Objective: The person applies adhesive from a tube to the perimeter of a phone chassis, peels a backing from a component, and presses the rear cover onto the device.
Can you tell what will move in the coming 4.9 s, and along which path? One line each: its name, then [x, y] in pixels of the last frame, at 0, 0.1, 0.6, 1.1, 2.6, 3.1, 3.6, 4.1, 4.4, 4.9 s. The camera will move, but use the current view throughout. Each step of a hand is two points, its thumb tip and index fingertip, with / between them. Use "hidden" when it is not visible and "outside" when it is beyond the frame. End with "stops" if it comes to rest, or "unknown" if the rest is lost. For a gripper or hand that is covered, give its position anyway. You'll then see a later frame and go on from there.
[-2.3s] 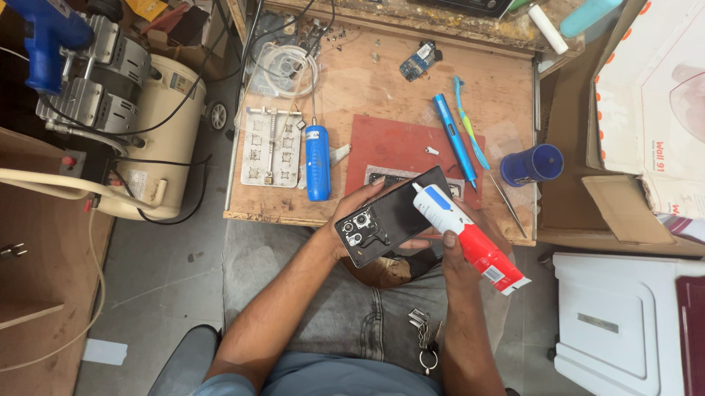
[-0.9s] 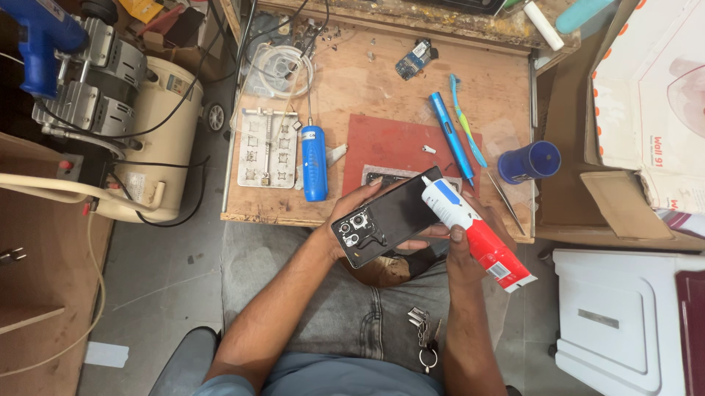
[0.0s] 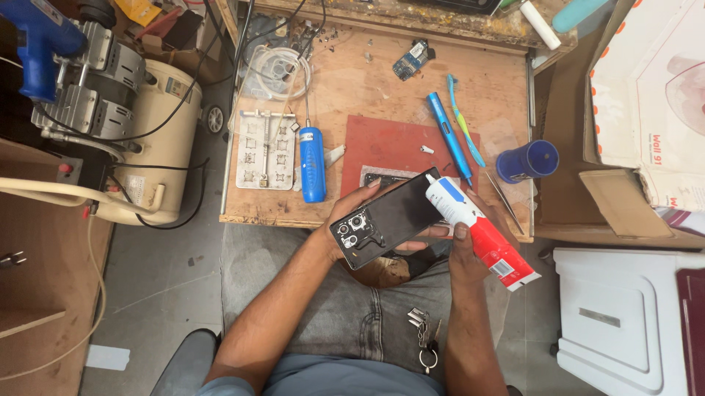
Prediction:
black phone rear cover: [389, 219] [389, 219] [388, 220] [389, 220] [406, 229] [406, 229] [405, 232] stops
red and white adhesive tube: [480, 232] [483, 232] [486, 232] [487, 231] [452, 260] [455, 261] [456, 263] [449, 271] [449, 271] [459, 268]
left hand: [376, 178]/[421, 184] [378, 178]/[425, 183] [377, 178]/[427, 184] [379, 179]/[424, 183] [385, 249]/[429, 179] [386, 251]/[431, 179] [385, 253]/[430, 182] stops
right hand: [459, 224]/[471, 192] [461, 224]/[472, 192] [464, 223]/[475, 193] [469, 220]/[480, 194] [435, 272]/[434, 220] [435, 273]/[437, 221] [435, 276]/[439, 225] [430, 279]/[437, 228] [428, 280]/[436, 229] [436, 276]/[445, 226]

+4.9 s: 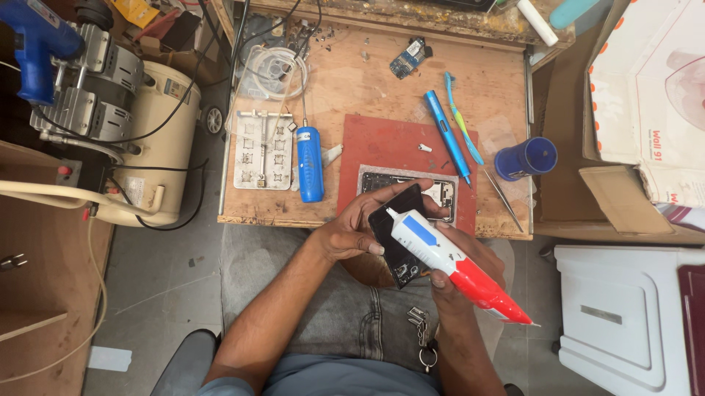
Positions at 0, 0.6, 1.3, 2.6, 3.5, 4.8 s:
red and white adhesive tube: [457, 266] [461, 265] [460, 266] [472, 263] [475, 263] [519, 248]
right hand: [433, 275]/[443, 224] [437, 272]/[447, 222] [438, 272]/[449, 221] [446, 268]/[460, 219] [453, 265]/[465, 218] [527, 275]/[510, 201]

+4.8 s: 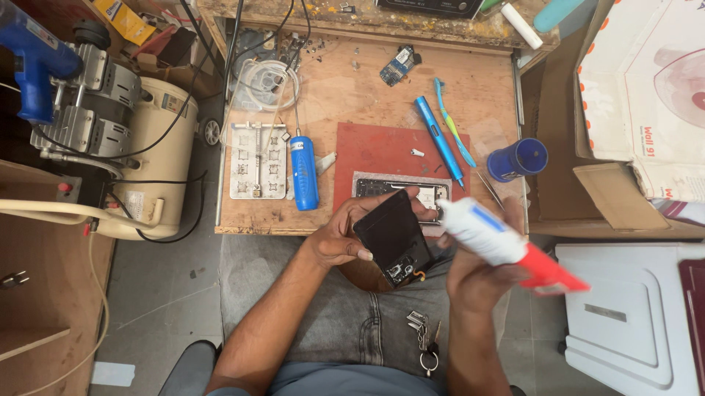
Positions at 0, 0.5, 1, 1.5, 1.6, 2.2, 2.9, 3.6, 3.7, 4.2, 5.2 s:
black phone rear cover: [393, 239] [385, 224] [401, 241] [389, 218] [389, 210] [383, 205] [384, 205] [383, 206] stops
red and white adhesive tube: [512, 247] [472, 214] [482, 210] [518, 234] [467, 250] [401, 257] [399, 258] [400, 257] [398, 258] [401, 257] [410, 253]
left hand: [365, 260]/[416, 194] [361, 255]/[389, 172] [391, 213]/[419, 228] [376, 183]/[419, 201] [373, 180]/[411, 197] [365, 180]/[397, 192] stops
right hand: [521, 273]/[503, 201] [429, 228]/[476, 180] [432, 227]/[483, 171] [518, 260]/[495, 200] [467, 265]/[449, 214] [380, 264]/[386, 224] [375, 265]/[384, 224] [376, 264]/[385, 223] [377, 264]/[384, 223] [379, 260]/[389, 220] [384, 254]/[396, 218]

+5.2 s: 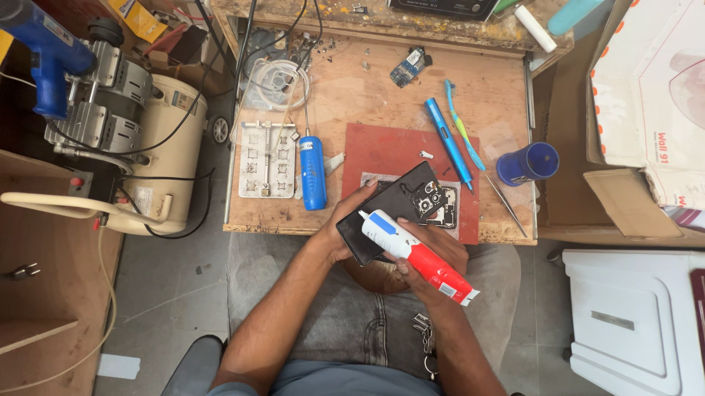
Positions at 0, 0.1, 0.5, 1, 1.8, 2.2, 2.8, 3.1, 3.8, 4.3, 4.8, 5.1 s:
red and white adhesive tube: [416, 255] [414, 257] [420, 254] [416, 257] [427, 252] [425, 254] [427, 253] [431, 251] [438, 249] [442, 248] stops
right hand: [390, 256]/[402, 220] [390, 260]/[401, 220] [393, 255]/[406, 219] [391, 259]/[403, 221] [402, 253]/[413, 215] [401, 254]/[412, 216] [405, 252]/[416, 215] [410, 249]/[419, 214] [417, 249]/[426, 213] [421, 248]/[431, 213] stops

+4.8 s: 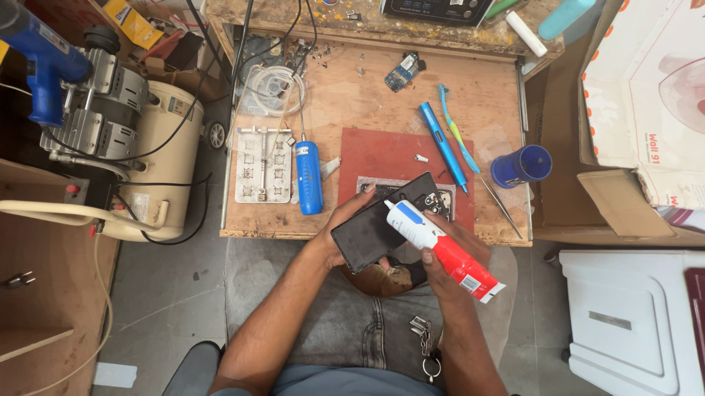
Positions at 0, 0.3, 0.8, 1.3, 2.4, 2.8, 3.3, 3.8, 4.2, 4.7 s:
red and white adhesive tube: [442, 249] [443, 248] [450, 246] [447, 247] [463, 243] [465, 242] [471, 240] [476, 240] [477, 241] [483, 238]
left hand: [367, 187]/[407, 201] [367, 186]/[405, 205] [366, 186]/[407, 203] [366, 185]/[408, 201] [369, 185]/[416, 202] [368, 184]/[417, 204] [369, 184]/[419, 209] stops
right hand: [422, 249]/[431, 213] [423, 249]/[431, 212] [428, 244]/[437, 208] [429, 245]/[439, 210] [444, 241]/[451, 209] [448, 241]/[455, 208] [455, 240]/[461, 207] [459, 239]/[465, 205] [461, 239]/[466, 207] [467, 236]/[472, 204]

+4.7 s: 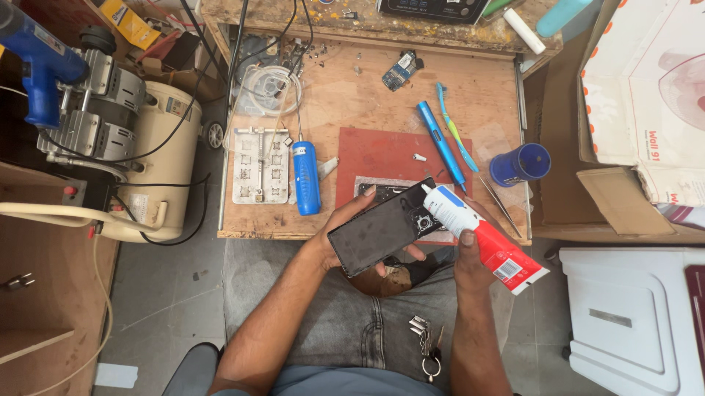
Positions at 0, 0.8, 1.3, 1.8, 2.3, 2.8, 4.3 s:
black phone rear cover: [386, 227] [387, 227] [386, 228] [387, 228] [388, 229] [388, 228] [380, 240]
red and white adhesive tube: [481, 236] [486, 237] [488, 236] [489, 237] [493, 235] [497, 238] [554, 244]
left hand: [368, 185]/[419, 208] [368, 185]/[419, 211] [369, 185]/[420, 210] [370, 185]/[421, 212] [370, 186]/[421, 211] [371, 187]/[421, 211] [338, 241]/[411, 199]
right hand: [465, 235]/[470, 202] [471, 232]/[476, 202] [473, 230]/[479, 202] [472, 233]/[477, 201] [477, 231]/[481, 204] [483, 233]/[488, 205] [604, 266]/[543, 236]

